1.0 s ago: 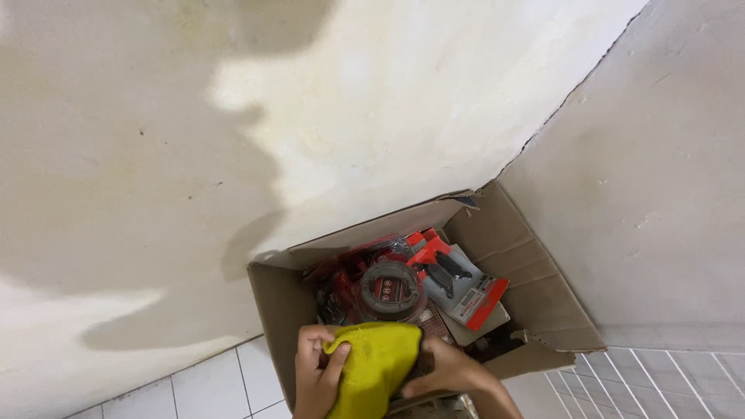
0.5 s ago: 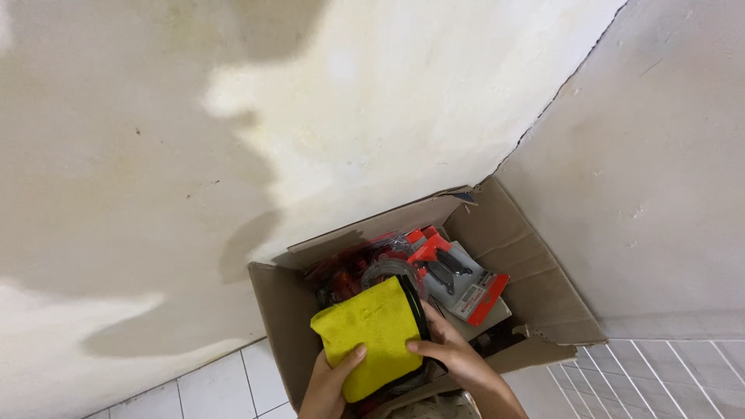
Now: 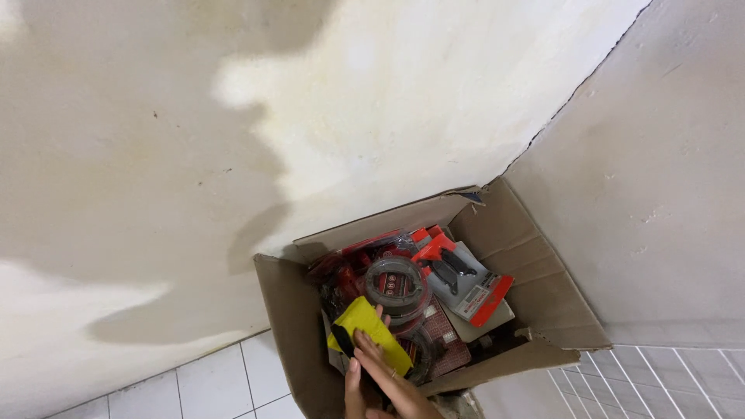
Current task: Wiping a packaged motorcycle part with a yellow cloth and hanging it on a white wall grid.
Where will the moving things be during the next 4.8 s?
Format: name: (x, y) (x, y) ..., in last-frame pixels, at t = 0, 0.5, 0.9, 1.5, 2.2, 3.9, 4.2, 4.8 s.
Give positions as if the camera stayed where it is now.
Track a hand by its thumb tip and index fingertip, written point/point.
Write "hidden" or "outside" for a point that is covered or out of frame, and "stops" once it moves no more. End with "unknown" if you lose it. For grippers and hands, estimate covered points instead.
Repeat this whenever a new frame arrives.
yellow cloth with black trim: (370, 338) (364, 352) (427, 341) (402, 365) (407, 349) (389, 306) (372, 338) (397, 326)
round red packaged motorcycle part: (395, 286) (395, 286) (395, 286) (392, 293) (364, 283) (365, 337) (373, 330) (355, 327)
left hand: (356, 350)/(362, 336) (348, 360)/(344, 329) (403, 377)/(401, 350) (411, 319)/(404, 264) (354, 283)/(360, 279) (330, 337)/(366, 322) (327, 327)/(351, 311) (310, 321)/(341, 306)
right hand: (373, 401)/(364, 344) (386, 381)/(386, 340) (456, 330)/(457, 305) (409, 384)/(398, 355) (408, 353)/(407, 332) (402, 326)/(371, 319) (374, 361)/(353, 349) (400, 347)/(398, 307)

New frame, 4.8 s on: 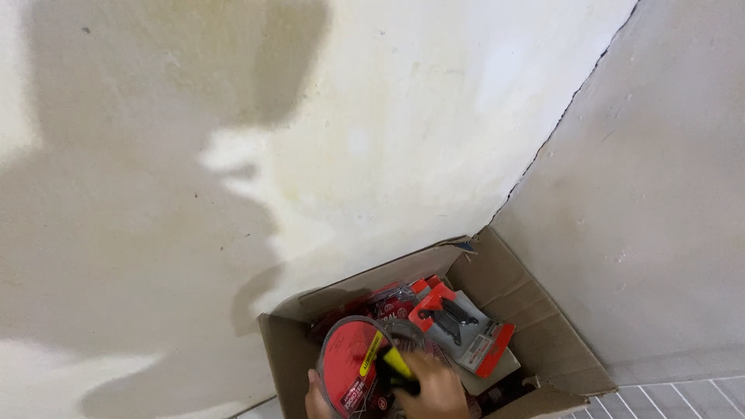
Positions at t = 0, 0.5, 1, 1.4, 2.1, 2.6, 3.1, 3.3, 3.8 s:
yellow cloth with black trim: (398, 369) (395, 347) (397, 350) (384, 377) (405, 388) outside (458, 338) (451, 340) (414, 376)
round red packaged motorcycle part: (356, 371) (375, 372) (372, 379) (374, 378) (376, 401) (387, 387) (382, 393) (381, 390) (377, 385)
left hand: (311, 368)/(342, 351) (331, 365)/(361, 353) (327, 366)/(360, 350) (332, 366)/(358, 353) (332, 374)/(369, 354) (329, 373)/(361, 358) (324, 365)/(360, 345) stops
right hand: (401, 390)/(399, 349) (385, 339)/(395, 318) (390, 353)/(400, 317) (389, 386)/(388, 347) (393, 397)/(385, 372) outside/(368, 414) (457, 341)/(469, 308) (441, 350)/(449, 321) (413, 388)/(416, 372)

